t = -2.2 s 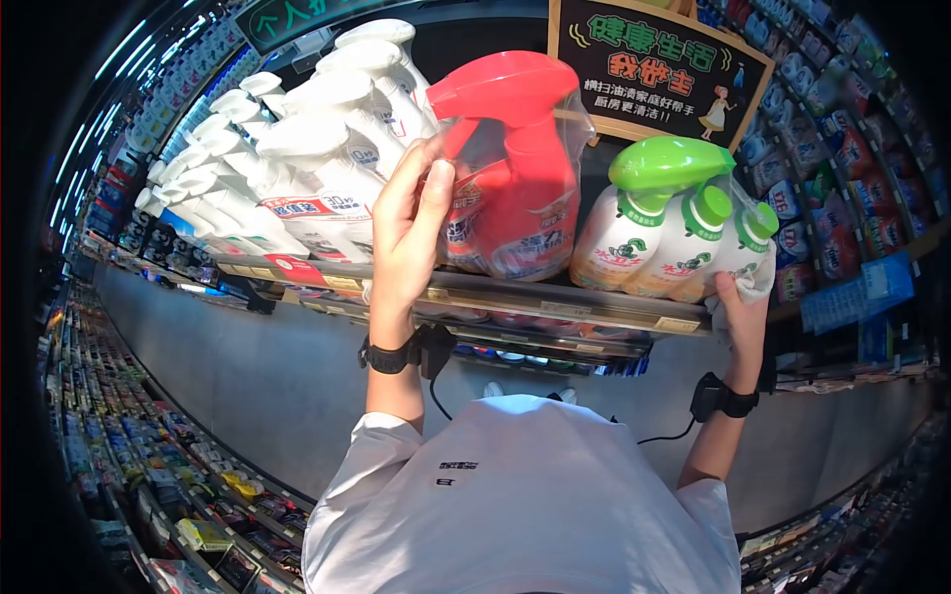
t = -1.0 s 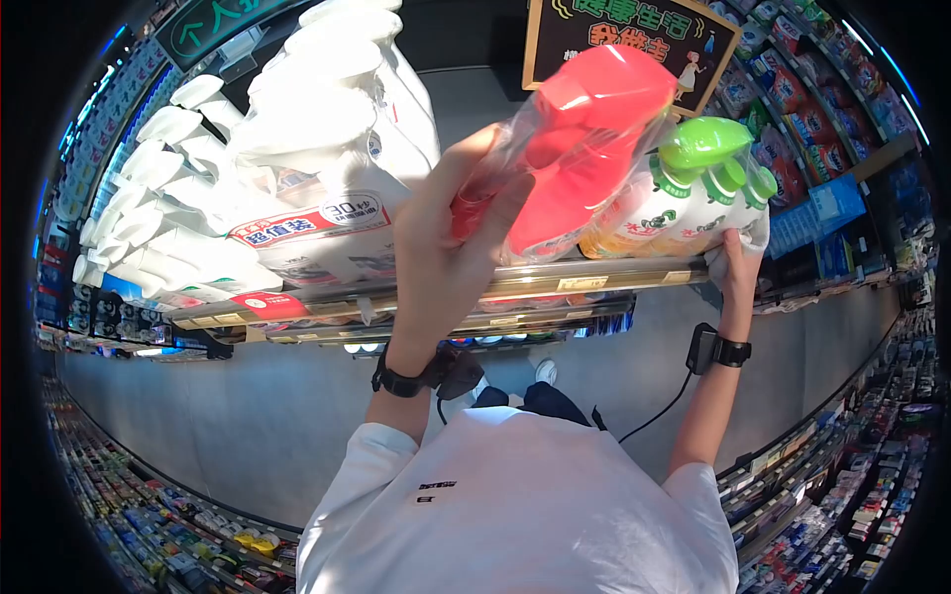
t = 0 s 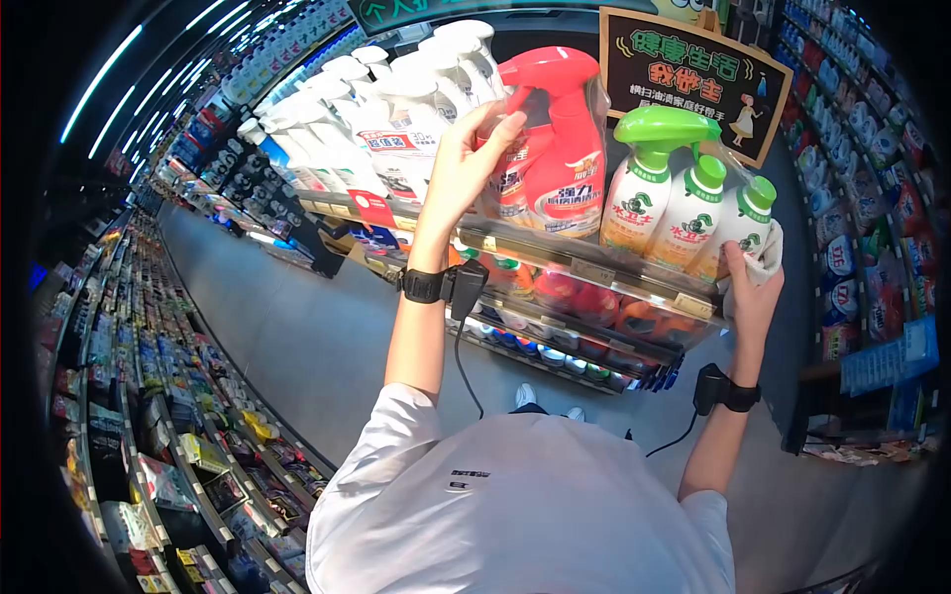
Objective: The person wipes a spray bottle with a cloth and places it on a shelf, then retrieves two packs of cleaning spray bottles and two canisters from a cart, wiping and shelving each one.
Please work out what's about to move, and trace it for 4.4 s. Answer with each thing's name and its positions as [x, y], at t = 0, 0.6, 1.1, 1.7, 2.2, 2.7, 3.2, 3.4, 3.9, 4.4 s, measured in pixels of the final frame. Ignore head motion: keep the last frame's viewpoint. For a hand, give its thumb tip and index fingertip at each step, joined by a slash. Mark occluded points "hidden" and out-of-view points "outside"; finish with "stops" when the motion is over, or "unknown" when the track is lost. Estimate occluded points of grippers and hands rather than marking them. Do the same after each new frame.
white wiping cloth: [764, 260] [766, 261] [606, 329] [276, 399] [263, 319] [287, 239] [298, 243] [291, 251] [279, 267] [266, 360]
white aerosol canister: hidden hidden hidden hidden hidden [324, 193] [372, 203] [363, 195] [279, 166] [227, 264]
left hand: [521, 118]/[518, 108] [517, 132]/[489, 85] [414, 303]/[421, 284] [273, 398]/[269, 376] [241, 318]/[242, 310] [317, 190]/[322, 187] [368, 210]/[372, 201] [361, 197]/[365, 188] [278, 166]/[273, 148] [213, 237]/[238, 228]
right hand: [727, 244]/[742, 226] [733, 246]/[755, 223] [590, 328]/[592, 297] [270, 396]/[280, 398] [268, 320]/[256, 318] [289, 240]/[287, 236] [295, 246]/[301, 238] [287, 255]/[293, 247] [276, 271]/[280, 262] [258, 352]/[275, 348]

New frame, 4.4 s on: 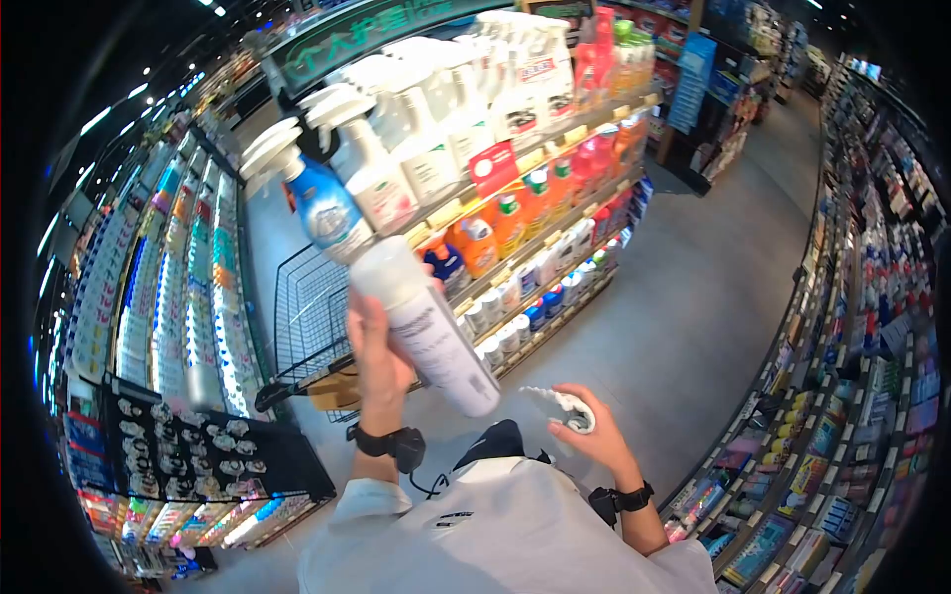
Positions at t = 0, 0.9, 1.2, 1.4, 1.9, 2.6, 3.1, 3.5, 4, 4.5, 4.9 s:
white wiping cloth: [571, 410] [751, 254] [752, 210] [752, 187] [724, 118] [667, 75] [661, 66] stops
white aerosol canister: [425, 327] [731, 195] [745, 175] [743, 156] [725, 104] [656, 51] [640, 52] stops
left hand: [364, 297]/[393, 259] [754, 171]/[732, 158] [764, 166]/[747, 144] [767, 151]/[748, 133] [660, 83]/[651, 69] [626, 79]/[606, 58] [631, 71]/[615, 44] [628, 74]/[607, 48] [604, 69]/[598, 59] [550, 43]/[534, 19] [534, 43]/[523, 20]
right hand: [548, 428]/[557, 388] [730, 250]/[745, 231] [738, 211]/[738, 196] [743, 189]/[735, 178] [713, 115]/[711, 97] [656, 70]/[656, 65] [656, 73]/[647, 62] [655, 77]/[644, 64] stops

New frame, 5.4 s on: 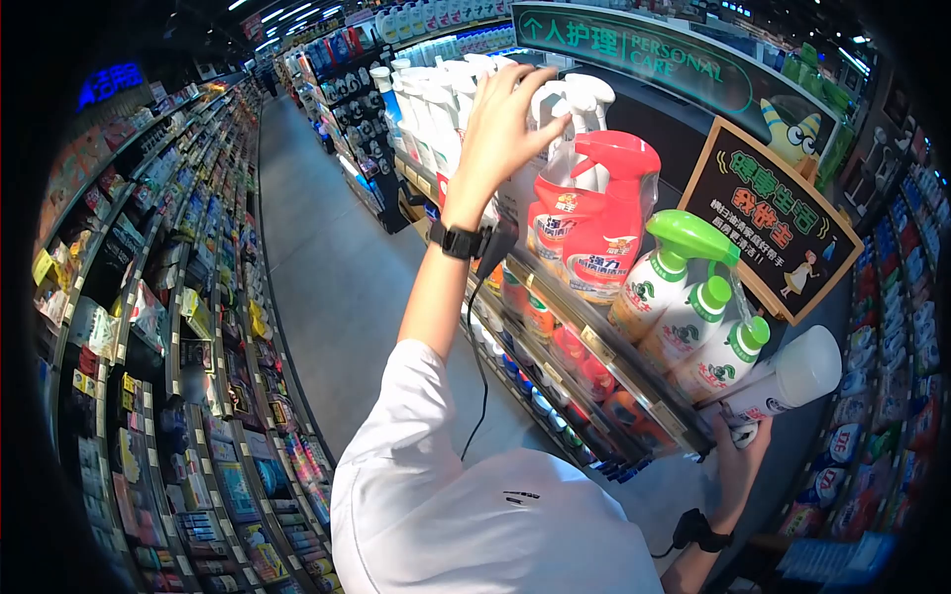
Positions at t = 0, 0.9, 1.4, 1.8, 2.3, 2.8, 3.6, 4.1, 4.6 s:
white spray bottle value pack: [513, 171] [521, 166] [525, 166] [525, 169] [522, 172] [523, 174] [490, 158] stops
left hand: [566, 127]/[548, 71] [543, 128]/[539, 83] [574, 121]/[565, 86] [565, 111]/[563, 88] [595, 125]/[558, 69] [603, 110]/[602, 88] [667, 122]/[669, 106] [692, 314]/[736, 295] [683, 306]/[736, 286]

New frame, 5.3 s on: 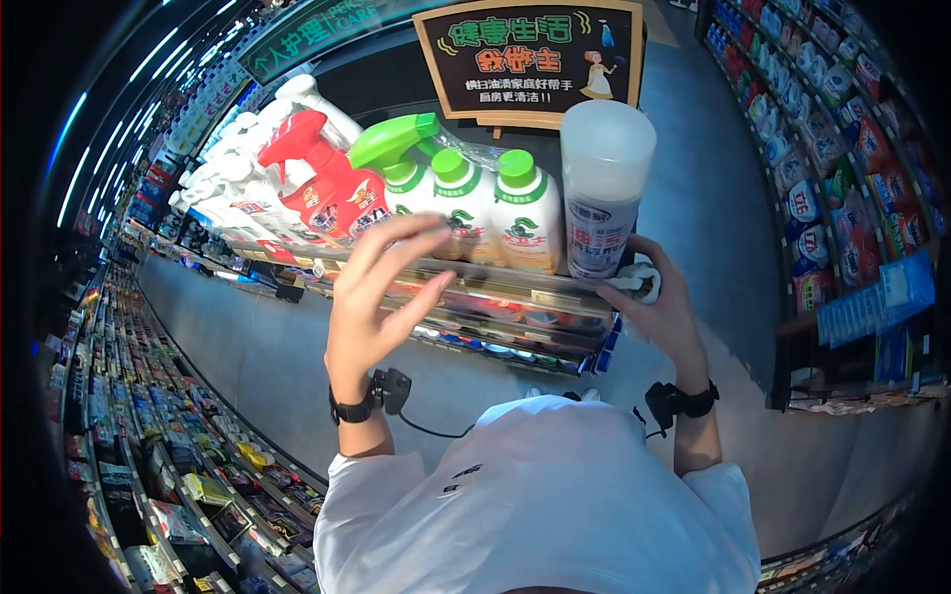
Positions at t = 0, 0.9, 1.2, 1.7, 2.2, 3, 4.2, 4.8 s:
white wiping cloth: [636, 279] [657, 305] [655, 275] [654, 317] [328, 399] [206, 353] [210, 232] [223, 206]
white aerosol canister: hidden hidden hidden hidden hidden hidden [373, 235] [327, 210]
left hand: [445, 280]/[444, 234] [525, 347]/[525, 334] [447, 391]/[445, 380] [296, 465]/[296, 460] [289, 454]/[280, 437] [208, 363]/[207, 342] [213, 232]/[212, 231] [223, 209]/[226, 204]
right hand: [603, 293]/[622, 240] [671, 303]/[668, 280] [670, 261]/[671, 244] [666, 301]/[674, 287] [330, 403]/[322, 388] [224, 340]/[223, 330] [350, 264]/[356, 265] [317, 217]/[327, 218]

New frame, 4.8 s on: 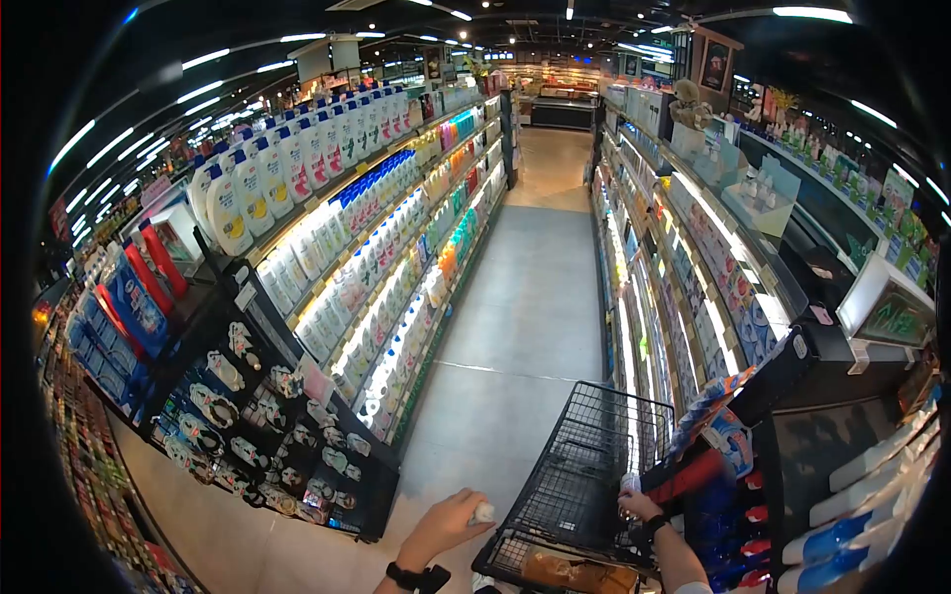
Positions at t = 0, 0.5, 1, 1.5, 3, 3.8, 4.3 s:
white wiping cloth: [483, 512] [468, 516] [470, 499] [524, 535] outside hidden hidden
white aerosol canister: [630, 490] [627, 509] [637, 528] outside hidden hidden hidden
left hand: [497, 524]/[486, 506] [476, 529]/[476, 509] [480, 506]/[482, 486] [534, 541]/[540, 529] unknown
right hand: [616, 502]/[620, 499] [639, 529]/[638, 506] [652, 551]/[657, 530] outside unknown

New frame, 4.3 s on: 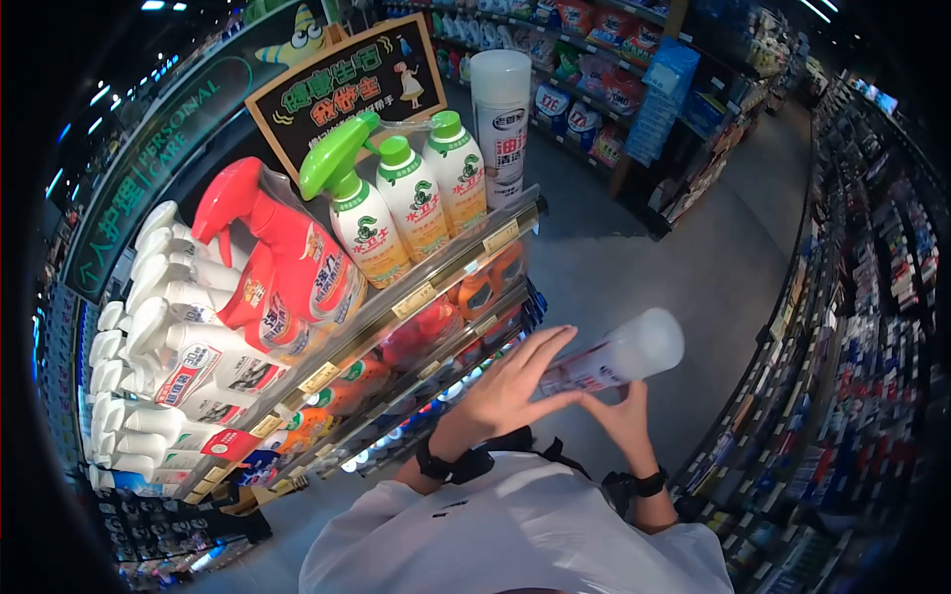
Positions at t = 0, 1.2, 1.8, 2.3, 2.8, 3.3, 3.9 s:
white aerosol canister: [612, 359] [536, 72] [497, 76] [469, 74] [458, 76] [469, 84] [475, 87]
left hand: [575, 401]/[571, 328] [529, 139]/[495, 82] [519, 109]/[466, 63] [520, 104]/[476, 60] [512, 111]/[470, 62] [513, 120]/[474, 72] [568, 143]/[556, 147]
right hand: [573, 394]/[600, 363] [516, 137]/[504, 110] [508, 152]/[481, 104] [503, 163]/[469, 119] [498, 169]/[469, 124] [503, 169]/[473, 126] [550, 177]/[518, 133]

